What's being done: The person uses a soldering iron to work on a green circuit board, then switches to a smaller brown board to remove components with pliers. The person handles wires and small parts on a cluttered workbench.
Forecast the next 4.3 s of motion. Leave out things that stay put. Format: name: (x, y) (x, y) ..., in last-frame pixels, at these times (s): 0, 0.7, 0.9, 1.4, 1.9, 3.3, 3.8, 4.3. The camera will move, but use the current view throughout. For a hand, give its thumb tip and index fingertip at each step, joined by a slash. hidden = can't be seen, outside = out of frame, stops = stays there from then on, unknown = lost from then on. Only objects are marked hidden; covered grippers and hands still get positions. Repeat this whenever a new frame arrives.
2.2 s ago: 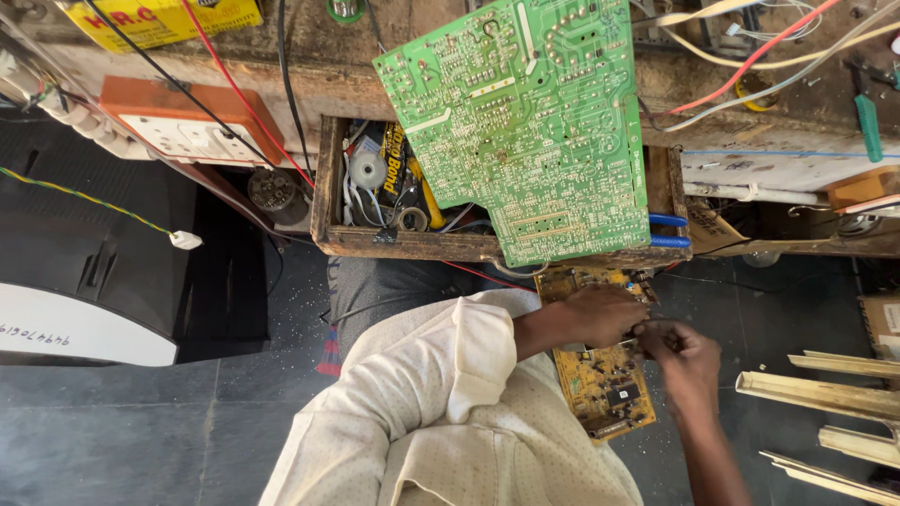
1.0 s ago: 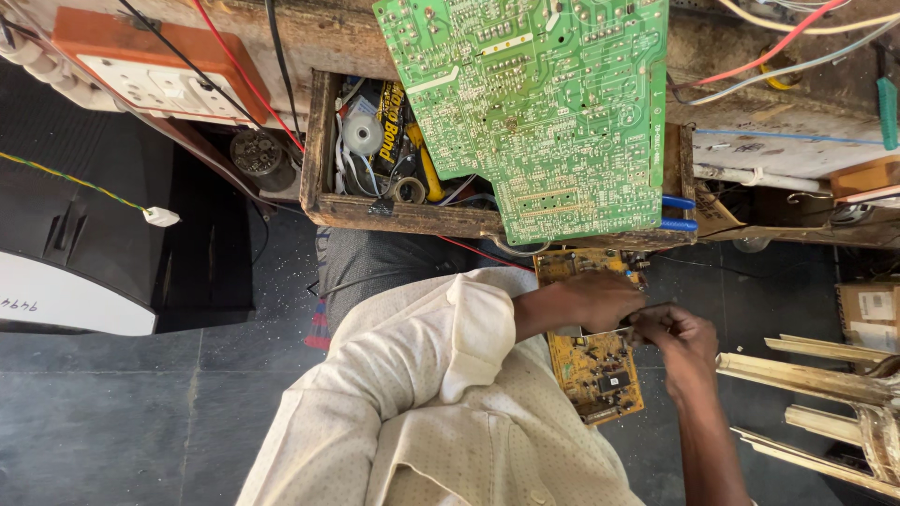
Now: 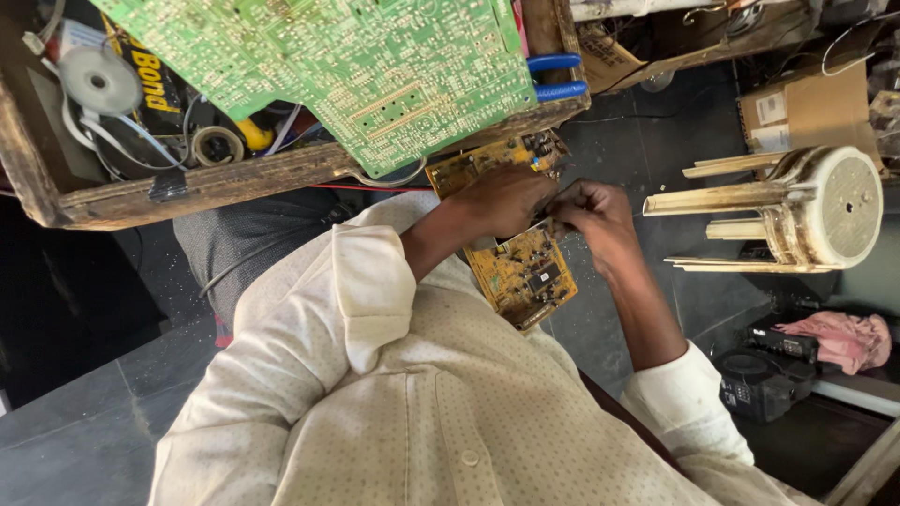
small brown circuit board with green underside: (503, 232) (503, 235) (500, 232) (503, 231) (506, 231) (502, 239) (567, 262) (511, 232)
left hand: (530, 215)/(541, 206) (528, 214)/(541, 203) (531, 208)/(542, 198) (529, 200)/(536, 189) (525, 201)/(534, 187) (527, 204)/(536, 202) (540, 223)/(566, 200) (499, 218)/(515, 200)
right hand: (556, 208)/(555, 208) (551, 214)/(549, 210) (551, 209)/(549, 208) (544, 206)/(545, 206) (567, 177)/(569, 170) (566, 246)/(552, 220) (664, 224)/(654, 181) (608, 213)/(642, 193)

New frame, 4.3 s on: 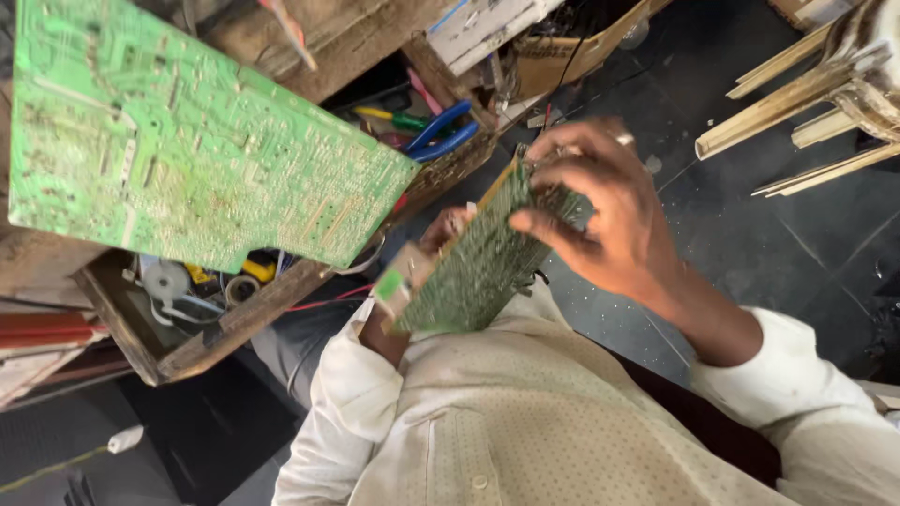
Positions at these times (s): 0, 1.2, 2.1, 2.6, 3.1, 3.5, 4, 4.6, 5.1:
small brown circuit board with green underside: (478, 260) (462, 236) (472, 241) (483, 236) (484, 234) (484, 224) stops
left hand: (483, 246)/(494, 224) (486, 204)/(499, 188) (482, 234)/(496, 224) (466, 265)/(481, 254) (488, 236)/(505, 225) (493, 233)/(512, 223) (502, 237)/(522, 229) stops
right hand: (513, 222)/(540, 192) (515, 246)/(517, 172) outside unknown

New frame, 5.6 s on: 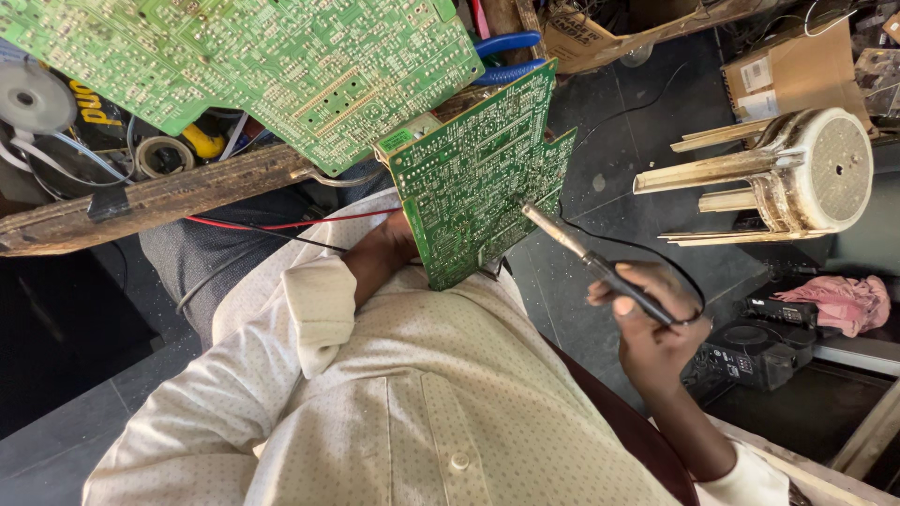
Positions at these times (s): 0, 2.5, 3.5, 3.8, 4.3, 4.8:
small brown circuit board with green underside: (477, 177) (561, 155) (563, 165) (573, 155) (552, 192) (597, 194)
left hand: (489, 201)/(509, 204) (501, 140)/(524, 149) (511, 151)/(510, 155) (527, 146)/(530, 150) (521, 147)/(517, 157) (493, 154)/(494, 161)
right hand: (622, 296)/(624, 271) outside (600, 140)/(585, 148) (613, 140)/(600, 143) (587, 185)/(570, 184) (657, 187)/(646, 188)

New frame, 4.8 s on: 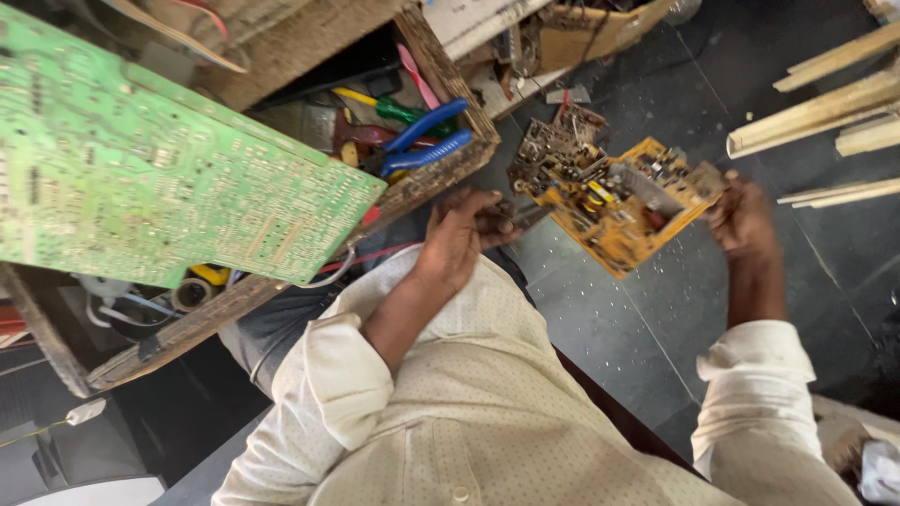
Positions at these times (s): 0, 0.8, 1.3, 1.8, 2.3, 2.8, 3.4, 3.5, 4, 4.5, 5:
small brown circuit board with green underside: (626, 204) (642, 165) (540, 162) (443, 243) stops
small black IC chip: hidden hidden hidden hidden (452, 283) (441, 278) (436, 287) (433, 285) (436, 280) (439, 277) (443, 283)
left hand: (488, 197)/(493, 202) (494, 248)/(492, 254) (477, 269)/(482, 267) (466, 287)/(474, 272) (437, 296)/(442, 281) (421, 297)/(430, 274) (421, 305)/(412, 280) (423, 306)/(408, 284) (420, 304)/(410, 284) (420, 305)/(415, 281) (401, 307)/(395, 294)
right hand: (725, 164)/(710, 169) (755, 151)/(733, 149) (576, 148)/(584, 143) (547, 205)/(536, 192) (468, 279)/(463, 257) (457, 267)/(453, 258) (459, 265)/(458, 264) (459, 266)/(458, 266) (465, 256)/(463, 256) (466, 248)/(461, 253) (456, 266)/(455, 270)

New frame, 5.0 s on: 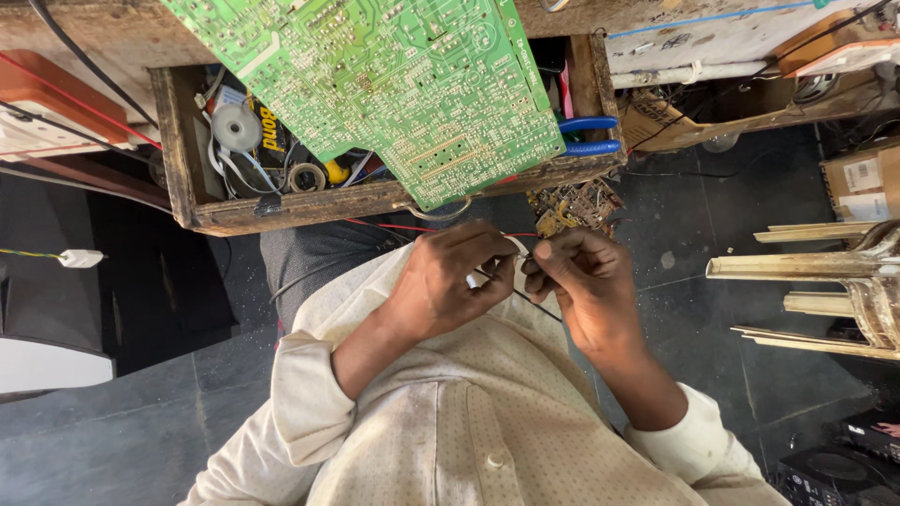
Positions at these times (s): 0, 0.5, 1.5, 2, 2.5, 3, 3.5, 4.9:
small black IC chip: (530, 263) (539, 263) (516, 245) (510, 252) (511, 241) (506, 238) (503, 237) hidden
left hand: (504, 264)/(508, 250) (536, 285)/(547, 247) (506, 256)/(513, 249) (494, 254)/(509, 248) (499, 249)/(509, 243) (496, 245)/(502, 233) (493, 244)/(501, 229) (636, 85)/outside
right hand: (551, 251)/(546, 256) (542, 257)/(534, 247) (520, 248)/(504, 261) (516, 256)/(513, 278) (519, 249)/(515, 270) (574, 194)/(580, 186) (556, 162)/(572, 131) outside

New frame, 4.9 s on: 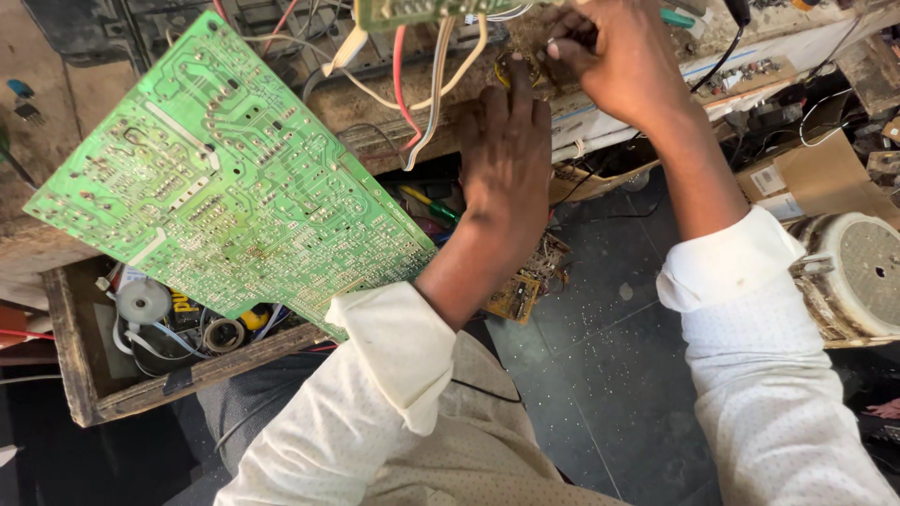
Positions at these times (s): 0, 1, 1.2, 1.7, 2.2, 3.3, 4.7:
large green circuit board: (232, 197) (232, 197) (232, 197) (232, 197) (232, 197) (232, 197) (329, 226)
left hand: (524, 182)/(521, 101) (516, 170)/(527, 93) (515, 181)/(524, 100) (518, 172)/(525, 96) (517, 173)/(522, 103) (298, 11)/outside (125, 215)/(159, 164)
right hand: (553, 51)/(555, 34) (548, 51)/(548, 42) (548, 50)/(550, 45) (551, 55)/(551, 49) (555, 48)/(554, 37) (475, 261)/(461, 260) (428, 360)/(426, 346)

